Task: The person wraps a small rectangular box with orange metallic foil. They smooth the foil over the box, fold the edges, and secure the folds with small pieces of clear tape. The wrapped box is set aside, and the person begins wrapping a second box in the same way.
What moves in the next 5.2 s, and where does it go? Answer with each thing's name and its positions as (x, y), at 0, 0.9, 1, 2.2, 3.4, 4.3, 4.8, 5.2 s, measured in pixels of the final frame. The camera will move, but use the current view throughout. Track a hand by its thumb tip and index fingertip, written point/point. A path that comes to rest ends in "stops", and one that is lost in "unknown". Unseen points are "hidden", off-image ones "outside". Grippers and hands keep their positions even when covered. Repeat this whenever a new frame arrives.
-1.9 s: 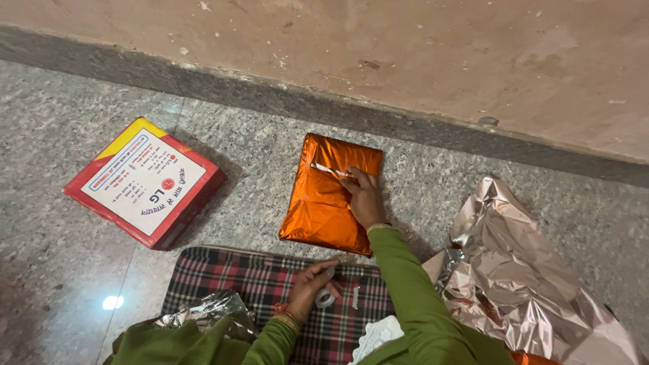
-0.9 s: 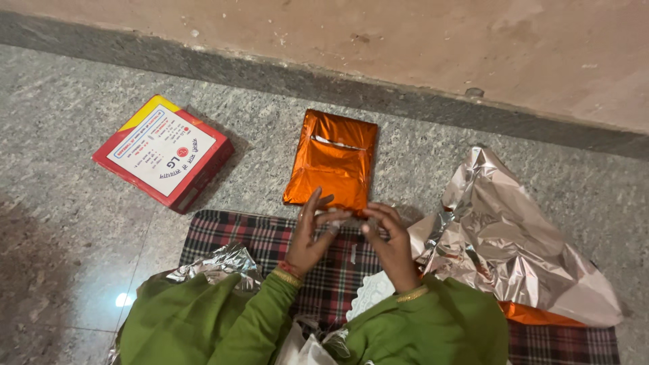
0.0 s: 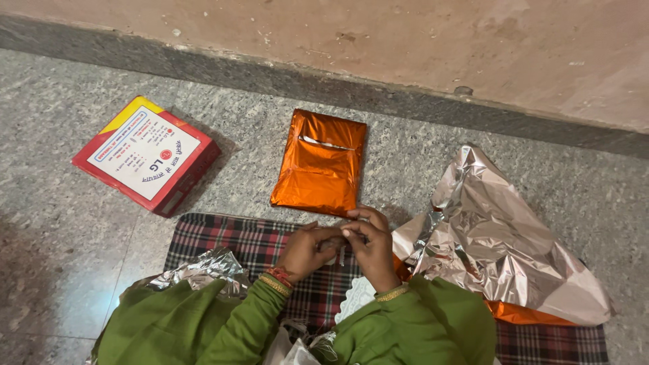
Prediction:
clear tape roll: (330, 253) (316, 236) (315, 234) (327, 240) (327, 243) (325, 257) (319, 268) (317, 236)
small metal razor blade: (342, 255) (342, 255) (340, 254) (339, 237) (332, 243) hidden hidden (338, 250)
left hand: (337, 248)/(344, 233) (323, 245)/(328, 212) (322, 243)/(324, 210) (332, 254)/(337, 219) (332, 252)/(320, 199) (335, 256)/(340, 216) (332, 261)/(342, 222) (328, 239)/(331, 230)
right hand: (346, 232)/(346, 227) (344, 249)/(346, 238) (347, 255)/(347, 241) (342, 236)/(343, 235) (333, 243)/(335, 239) (341, 238)/(336, 229) (347, 227)/(346, 222) (360, 224)/(355, 223)

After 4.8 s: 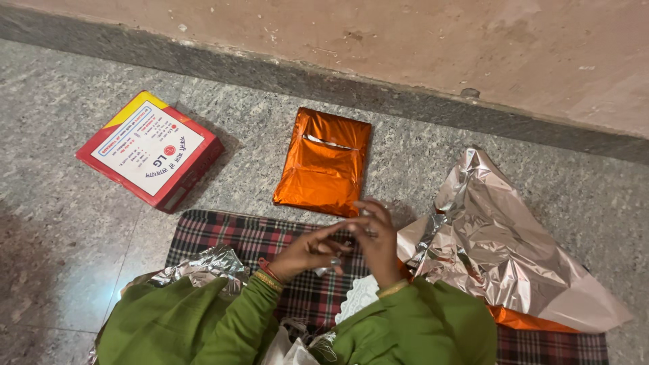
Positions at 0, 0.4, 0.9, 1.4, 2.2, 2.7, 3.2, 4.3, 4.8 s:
clear tape roll: (321, 268) (320, 235) (329, 239) (331, 238) (321, 242) (317, 238) (320, 234) (306, 240) (307, 242)
left hand: (335, 261)/(346, 222) (331, 238)/(334, 229) (334, 242)/(334, 234) (333, 241)/(332, 238) (313, 213)/(331, 229) (324, 232)/(330, 229) (331, 242)/(328, 223) (320, 235)/(320, 224) (321, 237)/(321, 226)
right hand: (350, 227)/(349, 221) (363, 224)/(359, 223) (345, 234)/(342, 233) (349, 232)/(343, 232) (337, 234)/(335, 227) (338, 235)/(337, 219) (349, 226)/(346, 222) (338, 185)/(339, 180) (339, 189)/(340, 179)

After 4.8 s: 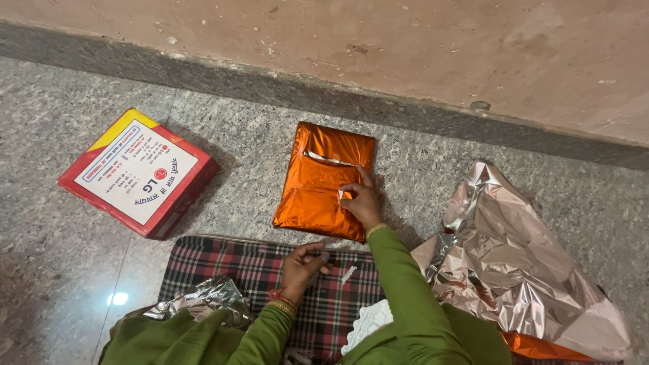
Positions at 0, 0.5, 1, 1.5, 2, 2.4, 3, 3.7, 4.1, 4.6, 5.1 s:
orange foil-wrapped box: (326, 181) (326, 181) (326, 181) (326, 181) (327, 181) (329, 179) (359, 170) (334, 186) stops
clear tape roll: (310, 263) (313, 261) (312, 261) (312, 275) (279, 224) (280, 223) (276, 230) (261, 227) hidden hidden hidden
left hand: (325, 257)/(324, 245) (325, 257)/(325, 245) (323, 255)/(324, 245) (318, 250)/(322, 244) (271, 210)/(270, 203) (268, 207)/(273, 202) (268, 206)/(278, 202) (253, 209)/(259, 203) (284, 223)/(274, 205) (295, 232)/(283, 211) (294, 229)/(283, 212)
right hand: (341, 204)/(342, 193) (337, 198)/(343, 191) (350, 179)/(353, 177) (367, 181)/(378, 176) (362, 185)/(370, 193) (368, 175)/(363, 181) (372, 187)/(372, 177) (334, 233)/(333, 207) (363, 199)/(394, 183) (295, 196)/(306, 165) (325, 179)/(349, 155)

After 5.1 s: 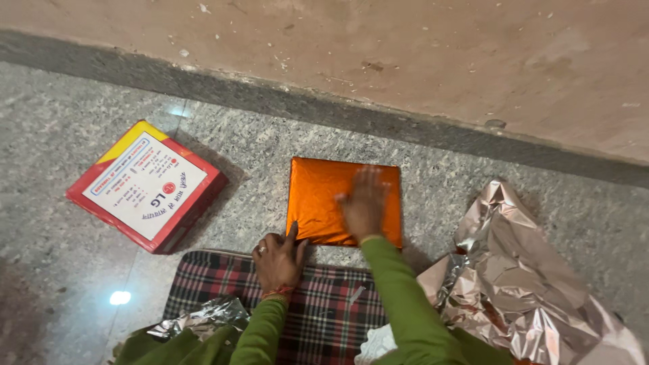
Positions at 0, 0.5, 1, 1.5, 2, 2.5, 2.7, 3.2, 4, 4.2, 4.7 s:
orange foil-wrapped box: (345, 202) (345, 202) (345, 202) (345, 202) (345, 202) (345, 202) (346, 196) (346, 200) (346, 211) (349, 218) (353, 232)
left hand: (304, 244)/(294, 226) (306, 245)/(295, 225) (295, 239)/(283, 225) (293, 237)/(283, 226) (291, 236)/(282, 225) (290, 235)/(282, 231) (295, 233)/(283, 233) (293, 230)/(280, 229) (270, 230)/(281, 225) (274, 236)/(285, 229) (283, 242)/(292, 236)
right hand: (336, 193)/(361, 168) (353, 185)/(378, 163) (317, 212)/(336, 184) (372, 198)/(398, 180) (280, 188)/(294, 162) (334, 231)/(333, 226) (397, 220)/(407, 210) (405, 208)/(391, 207) (400, 241)/(391, 225) (403, 248)/(392, 230) (405, 248)/(401, 229)

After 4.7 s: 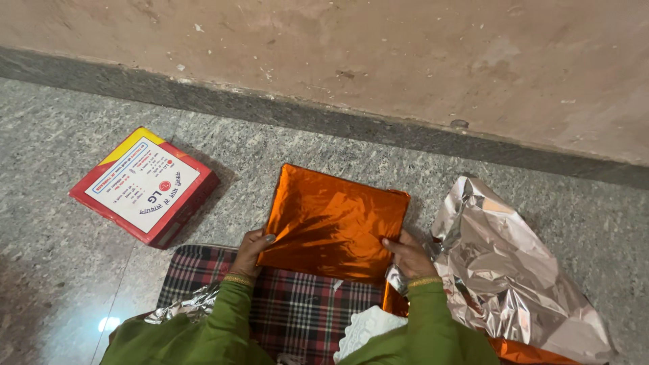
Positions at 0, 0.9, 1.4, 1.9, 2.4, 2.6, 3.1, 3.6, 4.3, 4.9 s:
orange foil-wrapped box: (335, 223) (357, 127) (355, 115) (355, 123) stops
small metal razor blade: (338, 285) (338, 285) (338, 285) (338, 285) (338, 285) (338, 285) (341, 279) (333, 283) (326, 300) (326, 300)
left hand: (271, 237)/(280, 233) (301, 153)/(296, 142) (303, 144)/(287, 130) (287, 225)/(289, 211) (289, 247)/(288, 244) (290, 249)/(290, 247) (288, 246)/(290, 247) (287, 240)/(289, 248) (279, 241)/(283, 242) (284, 237)/(286, 238)
right hand: (385, 241)/(381, 224) (397, 152)/(400, 149) (397, 142)/(411, 127) (400, 213)/(400, 204) (399, 257)/(398, 249) (387, 260)/(383, 253) (347, 279)/(351, 270) (336, 286)/(342, 276) (386, 268)/(405, 268) (408, 263)/(410, 261)

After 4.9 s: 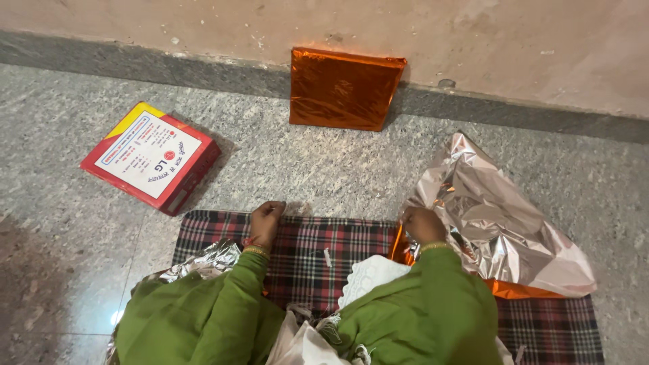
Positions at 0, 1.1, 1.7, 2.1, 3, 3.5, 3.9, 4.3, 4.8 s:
loose orange and silver foil sheet: (487, 225) (470, 154) (488, 150) (489, 185) (424, 185) (407, 192) (372, 192) (361, 185) (362, 193)
left hand: (282, 205)/(284, 207) (321, 219)/(321, 213) (378, 192)/(372, 203) (355, 184)/(361, 191) (293, 159)/(290, 176) (293, 188)/(271, 195) (228, 192)/(219, 198) (210, 189)/(203, 189) (278, 210)/(278, 191)
right hand: (402, 222)/(404, 220) (433, 89)/(436, 92) (459, 68)/(467, 60) (419, 193)/(416, 184) (360, 226)/(350, 212) (324, 259)/(310, 248) (318, 276)/(305, 268) (303, 269)/(292, 259) (301, 279)/(289, 273)

